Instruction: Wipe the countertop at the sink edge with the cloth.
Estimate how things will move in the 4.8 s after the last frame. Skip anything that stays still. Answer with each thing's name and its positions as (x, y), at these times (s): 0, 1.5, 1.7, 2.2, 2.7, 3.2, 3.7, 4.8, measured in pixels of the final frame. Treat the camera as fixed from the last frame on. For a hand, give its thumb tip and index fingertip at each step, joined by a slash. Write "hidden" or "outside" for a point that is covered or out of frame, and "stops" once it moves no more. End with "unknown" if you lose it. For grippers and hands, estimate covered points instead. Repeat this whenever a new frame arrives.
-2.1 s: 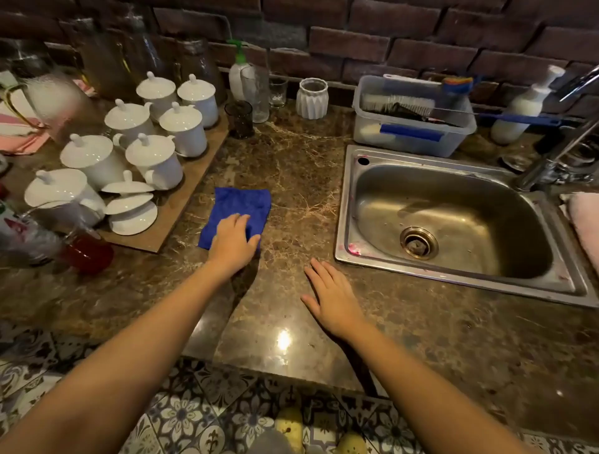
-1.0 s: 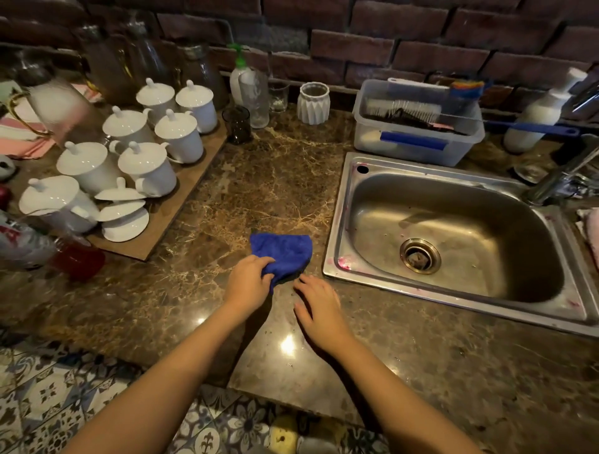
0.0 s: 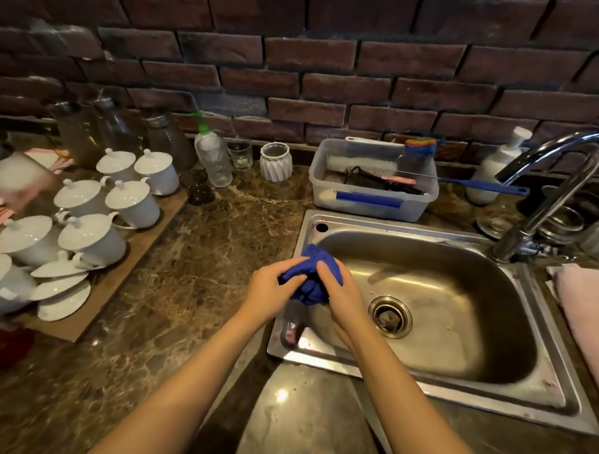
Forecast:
blue cloth: (312, 274) (314, 223) (310, 240) (300, 279) (295, 322) (284, 278) (265, 312) (290, 329)
left hand: (302, 278)/(308, 256) (270, 250)/(262, 239) (270, 252)/(262, 239) (270, 250)/(264, 235) (250, 275)/(243, 257) (238, 298)/(229, 277) stops
right hand: (318, 263)/(314, 256) (302, 234)/(299, 224) (299, 254)/(294, 241) (294, 298)/(285, 279) (294, 346)/(277, 338) (278, 274)/(277, 261) (252, 342)/(248, 324) (268, 343)/(280, 320)

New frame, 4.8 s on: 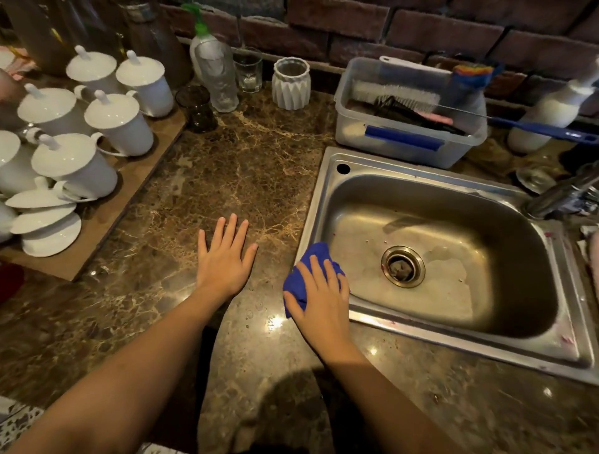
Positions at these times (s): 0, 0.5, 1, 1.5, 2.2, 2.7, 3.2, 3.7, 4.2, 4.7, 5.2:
blue cloth: (310, 277) (374, 317) (317, 302) (384, 322) (344, 303) (467, 341) (495, 350) (582, 363) (586, 320) (561, 246) (561, 252)
left hand: (253, 244)/(242, 220) (254, 243)/(243, 219) (253, 243)/(242, 219) (254, 245)/(244, 220) (310, 267)/(310, 242) (346, 299)/(338, 276) (469, 337)/(461, 311) (483, 345)/(459, 316) (483, 343)/(459, 315) (477, 344)/(454, 320) (476, 345)/(452, 321)
right hand: (287, 290)/(298, 267) (353, 333)/(360, 311) (286, 316)/(301, 298) (370, 336)/(377, 312) (319, 309)/(331, 290) (449, 341)/(451, 323) (467, 361)/(474, 342) (560, 363)/(558, 340) (554, 324)/(565, 301) (523, 257)/(549, 227) (529, 269)/(541, 244)

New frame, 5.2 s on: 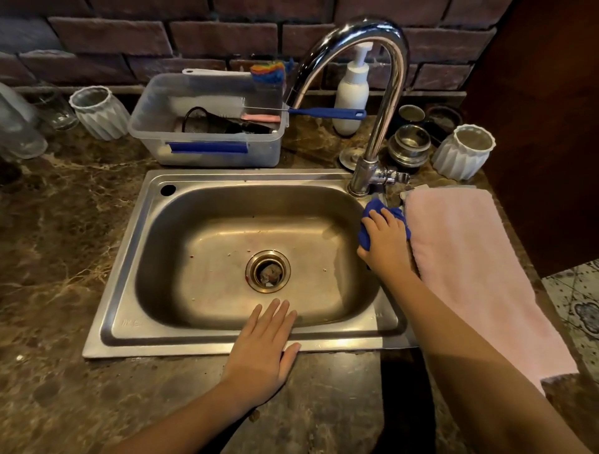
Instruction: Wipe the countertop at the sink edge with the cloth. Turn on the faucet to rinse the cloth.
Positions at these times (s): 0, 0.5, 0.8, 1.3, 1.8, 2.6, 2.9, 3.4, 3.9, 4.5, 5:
blue cloth: (380, 223) (377, 207) (378, 210) (358, 209) (324, 180) (208, 189) (216, 190) (295, 188) (195, 203) (216, 239) (266, 257)
left hand: (297, 343)/(288, 321) (297, 344)/(291, 325) (298, 344)/(290, 331) (273, 287)/(267, 267) (157, 210)/(139, 193) (157, 215)/(148, 201) (157, 213)/(150, 195) (156, 211)/(149, 192) (155, 214)/(150, 194) (188, 219)/(186, 199) (249, 234)/(247, 246)
right hand: (359, 247)/(365, 219) (354, 212)/(370, 196) (354, 229)/(370, 200) (344, 222)/(358, 197) (304, 179)/(328, 163) (192, 219)/(193, 183) (221, 222)/(202, 189) (283, 197)/(299, 174) (184, 207)/(183, 181) (225, 212)/(225, 216) (286, 225)/(291, 251)

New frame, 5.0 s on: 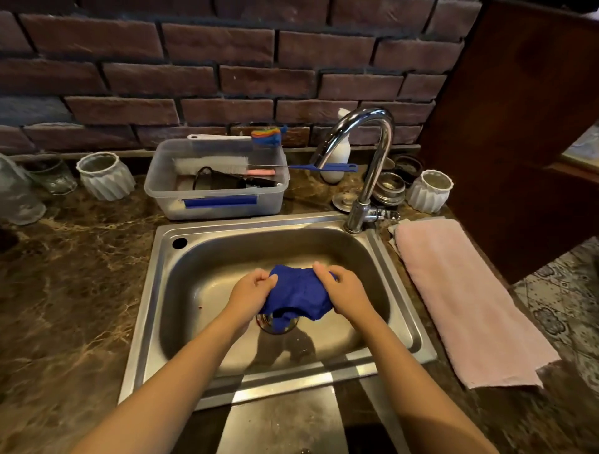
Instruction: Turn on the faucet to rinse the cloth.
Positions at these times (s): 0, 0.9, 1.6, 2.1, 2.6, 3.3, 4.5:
blue cloth: (296, 294) (314, 279) (308, 254) (308, 254) (306, 257) (290, 265) (291, 272)
left hand: (275, 276)/(276, 286) (301, 234)/(306, 231) (305, 226)/(304, 226) (305, 226)/(305, 224) (300, 226)/(299, 225) (268, 227)/(282, 242) (291, 241)/(291, 245)
right hand: (314, 263)/(319, 286) (405, 205)/(391, 230) (389, 208)/(387, 222) (389, 208)/(387, 222) (404, 209)/(409, 216) (279, 231)/(274, 246) (306, 236)/(296, 240)

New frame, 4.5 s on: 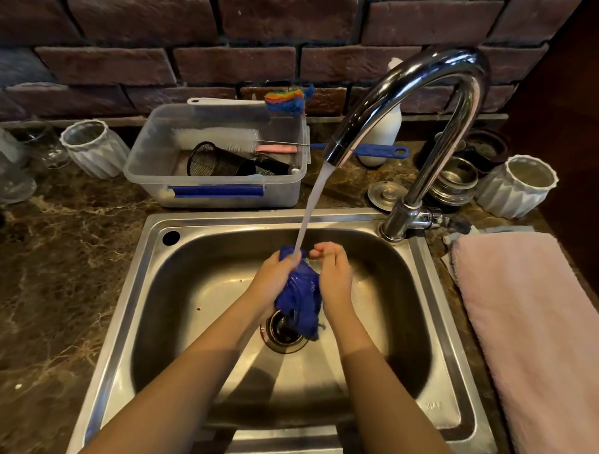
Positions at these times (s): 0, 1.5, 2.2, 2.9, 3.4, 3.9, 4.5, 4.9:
blue cloth: (299, 292) (300, 289) (291, 288) (275, 281) (295, 288) (295, 289) (283, 288) (292, 292)
left hand: (302, 252)/(304, 254) (306, 259)/(315, 265) (294, 255)/(300, 263) (294, 242)/(301, 253) (288, 255)/(311, 276) (263, 266)/(266, 268) (288, 259)/(296, 273) (296, 249)/(303, 261)
right hand: (324, 245)/(310, 248) (307, 233)/(301, 262) (303, 236)/(303, 256) (286, 244)/(283, 261) (317, 248)/(312, 245) (310, 262)/(311, 271) (272, 278)/(280, 279) (296, 255)/(291, 277)

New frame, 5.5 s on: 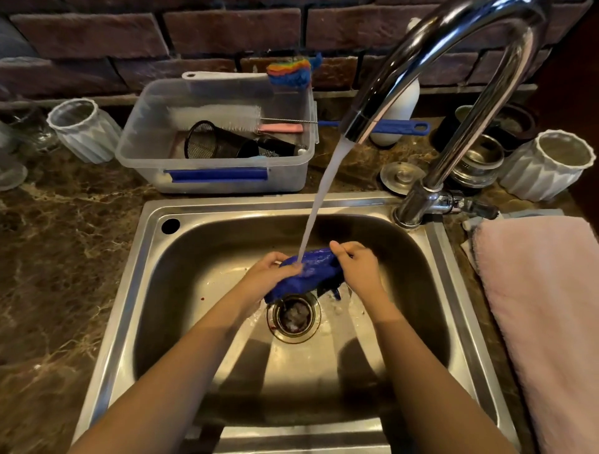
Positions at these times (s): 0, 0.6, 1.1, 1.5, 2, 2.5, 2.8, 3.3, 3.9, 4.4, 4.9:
blue cloth: (309, 274) (290, 273) (304, 280) (291, 277) (308, 277) (308, 277) (301, 295) (299, 289) (305, 286) (306, 298) (286, 300)
left hand: (306, 264)/(299, 260) (268, 248)/(294, 257) (294, 251)/(306, 265) (296, 257)/(311, 262) (294, 253)/(304, 261) (295, 263)/(305, 263) (300, 252)/(305, 264) (297, 249)/(307, 256) (309, 256)/(314, 259) (295, 245)/(304, 257) (295, 245)/(311, 258)
right hand: (333, 242)/(328, 254) (298, 246)/(303, 244) (322, 234)/(316, 251) (279, 255)/(282, 260) (321, 242)/(317, 258) (316, 276)/(310, 245) (299, 263)/(308, 275) (310, 251)/(312, 265) (318, 247)/(315, 255) (293, 265)/(299, 267) (287, 246)/(286, 255)

